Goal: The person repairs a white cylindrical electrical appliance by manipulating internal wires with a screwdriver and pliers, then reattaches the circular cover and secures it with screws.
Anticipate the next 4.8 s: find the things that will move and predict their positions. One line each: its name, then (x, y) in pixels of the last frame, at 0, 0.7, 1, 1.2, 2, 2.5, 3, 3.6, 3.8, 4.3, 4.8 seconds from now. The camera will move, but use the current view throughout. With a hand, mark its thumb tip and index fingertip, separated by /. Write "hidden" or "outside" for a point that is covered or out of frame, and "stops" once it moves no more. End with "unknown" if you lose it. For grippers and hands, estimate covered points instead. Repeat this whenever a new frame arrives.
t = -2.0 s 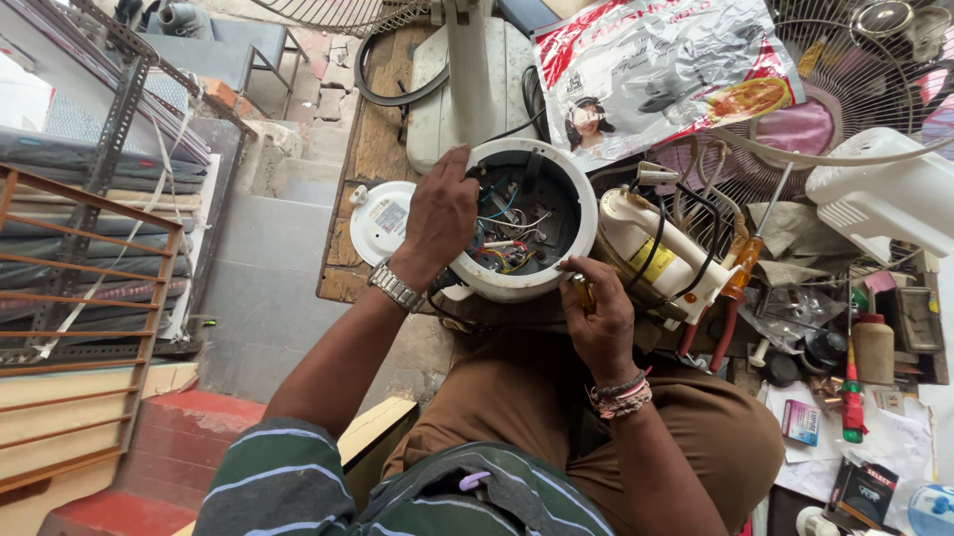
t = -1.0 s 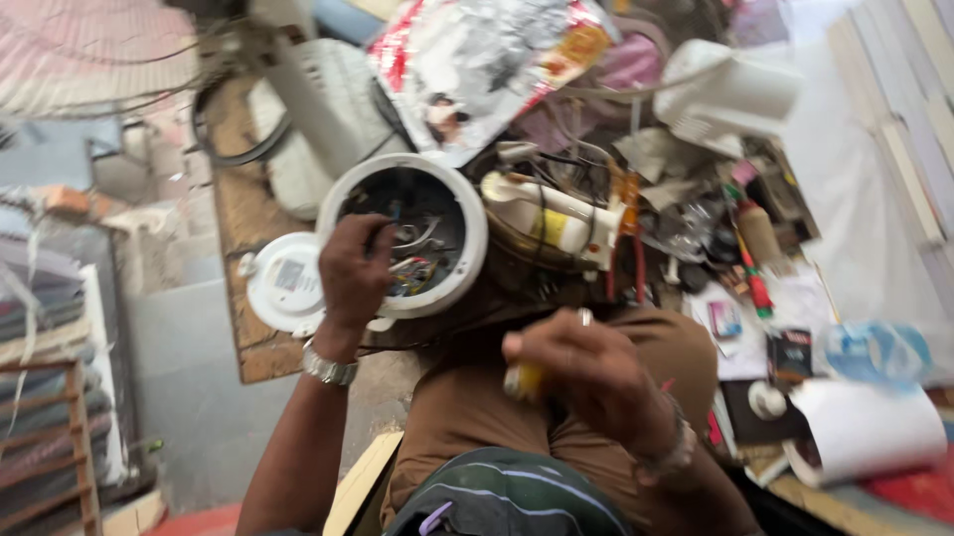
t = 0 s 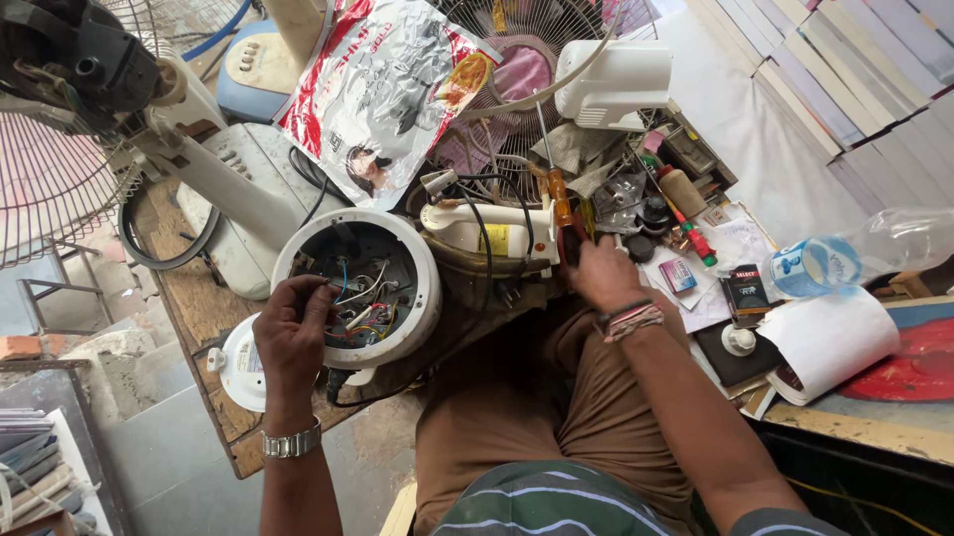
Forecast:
red-handled pliers: (568, 243) (589, 227) (637, 254) (606, 285) (386, 316) (383, 318) (418, 288) (408, 308) (409, 312) (402, 314) (398, 316)
left hand: (326, 289)/(325, 280) (328, 287)/(327, 278) (336, 283)/(337, 269) (324, 293)/(330, 284) (325, 302)/(332, 292) (328, 302)/(332, 292) (319, 296)/(317, 286) (296, 312)/(292, 313) (301, 309)/(294, 310) (295, 304)/(292, 305) (298, 310)/(293, 313)
right hand: (574, 272)/(590, 254) (616, 228)/(601, 240) (655, 314)/(634, 310) (589, 346)/(586, 325) (436, 324)/(406, 294) (429, 320)/(412, 301) (457, 317)/(432, 286) (439, 322)/(415, 306) (435, 326)/(415, 315) (441, 331)/(414, 318) (448, 335)/(410, 316)

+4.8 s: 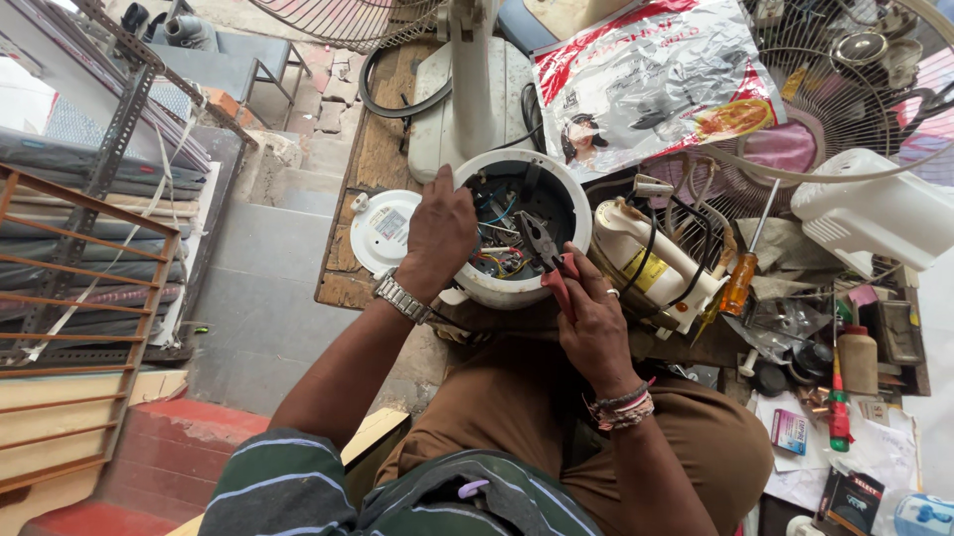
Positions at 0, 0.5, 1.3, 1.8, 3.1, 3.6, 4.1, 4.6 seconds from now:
red-handled pliers: (553, 265) (551, 265) (752, 313) (854, 375) (829, 351) stops
left hand: (466, 205)/(459, 205) (468, 200)/(467, 200) (451, 185)/(452, 169) (453, 183)/(458, 167) (481, 145)/(463, 159) (485, 143)/(459, 145) (494, 139)/(470, 144) (472, 150)/(447, 152)
right hand: (567, 312)/(552, 273) (568, 310)/(552, 273) (696, 337)/(723, 319) (803, 411)/(847, 399) (629, 325)/(628, 312) (633, 319)/(632, 305) (625, 316)/(627, 303) (634, 326)/(636, 309)

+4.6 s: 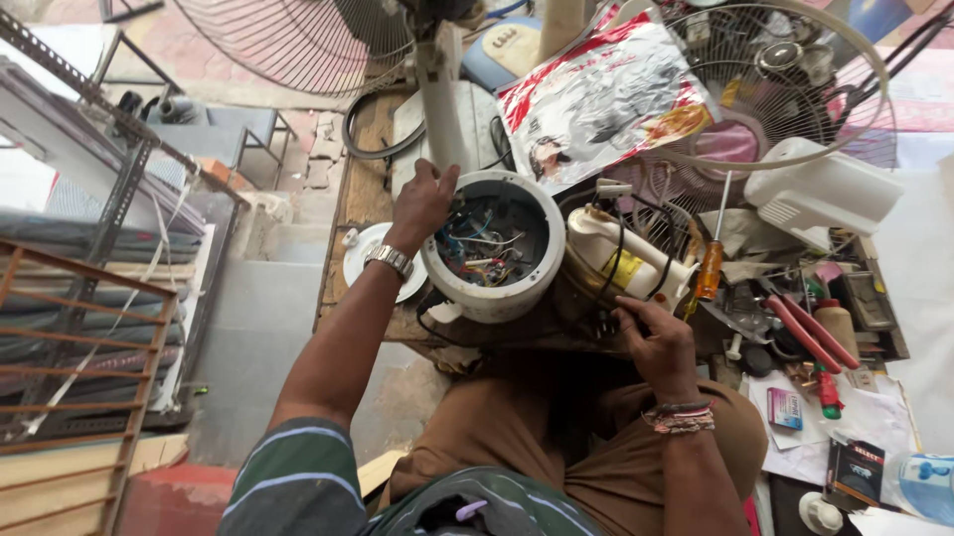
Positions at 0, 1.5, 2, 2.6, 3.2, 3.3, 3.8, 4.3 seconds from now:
long orange-handled screwdriver: (717, 244) (740, 269) (552, 268) stops
left hand: (453, 170)/(430, 175) (481, 212)/(465, 198) stops
right hand: (618, 313)/(619, 297) (760, 293)/(755, 277) (572, 291)/(575, 263) (573, 295)/(575, 266) (581, 293)/(577, 266) (578, 291)/(587, 263) (595, 286)/(607, 268) (596, 285)/(608, 271)

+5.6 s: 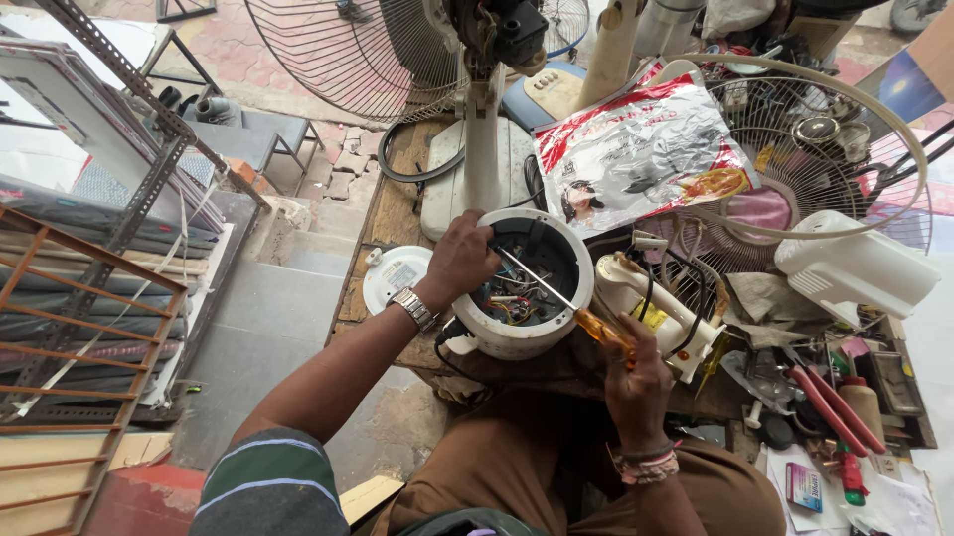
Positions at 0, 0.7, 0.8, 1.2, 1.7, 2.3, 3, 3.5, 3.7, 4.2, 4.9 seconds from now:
right hand: (610, 337)/(624, 317) (599, 341)/(610, 331) (590, 346)/(606, 331) (584, 325)/(588, 325) (577, 326)/(596, 316) (574, 340)/(593, 324) (575, 321)/(579, 333) (580, 319)/(585, 319) (575, 342)/(594, 318) stops

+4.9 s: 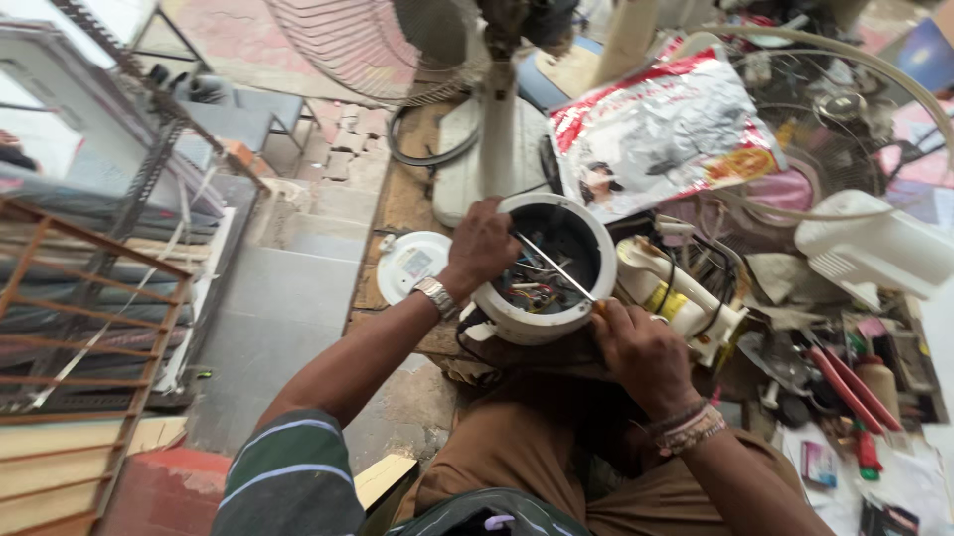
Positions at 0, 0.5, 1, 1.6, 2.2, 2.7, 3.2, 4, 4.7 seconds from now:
long orange-handled screwdriver: (593, 302) (591, 297) (586, 301) (796, 335) (730, 265) (733, 276) (737, 265) stops
round white appliance cover: (416, 270) (416, 270) (416, 270) (416, 270) (416, 270) (416, 270) (419, 273) (506, 225) (540, 242)
left hand: (509, 239)/(501, 232) (512, 237)/(504, 229) (506, 239)/(498, 232) (513, 234)/(502, 228) (454, 220)/(450, 208) (402, 296)/(377, 279) (389, 245)/(380, 245) (446, 186)/(436, 201) (479, 229)/(466, 242)
right hand: (595, 321)/(608, 306) (593, 320)/(605, 298) (592, 307)/(596, 314) (786, 320)/(802, 321) (746, 297)/(748, 294) (752, 323)/(754, 312) (751, 321)/(754, 314) (585, 306)/(610, 264) (566, 316)/(587, 281)

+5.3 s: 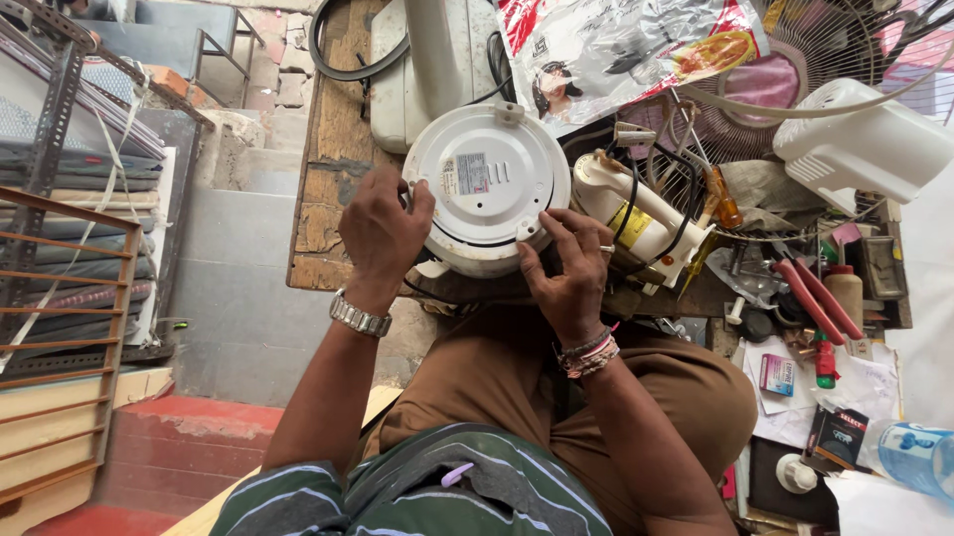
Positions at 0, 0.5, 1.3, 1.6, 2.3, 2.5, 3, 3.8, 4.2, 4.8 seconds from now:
left hand: (423, 184)/(403, 193) (429, 192)/(409, 197) (425, 215)/(409, 185) (422, 224)/(408, 188) (433, 206)/(423, 168) (427, 219)/(415, 182) (437, 233)/(414, 163) (524, 219)/(515, 158) (526, 213)/(515, 167) (523, 215)/(513, 169)
right hand: (523, 247)/(544, 217) (525, 241)/(548, 214) (528, 246)/(547, 219) (524, 249)/(548, 219) (524, 248)/(549, 220) (524, 248)/(548, 219) (524, 252)/(555, 209) (553, 242)/(566, 209) (538, 255)/(541, 222) (528, 245)/(541, 224)

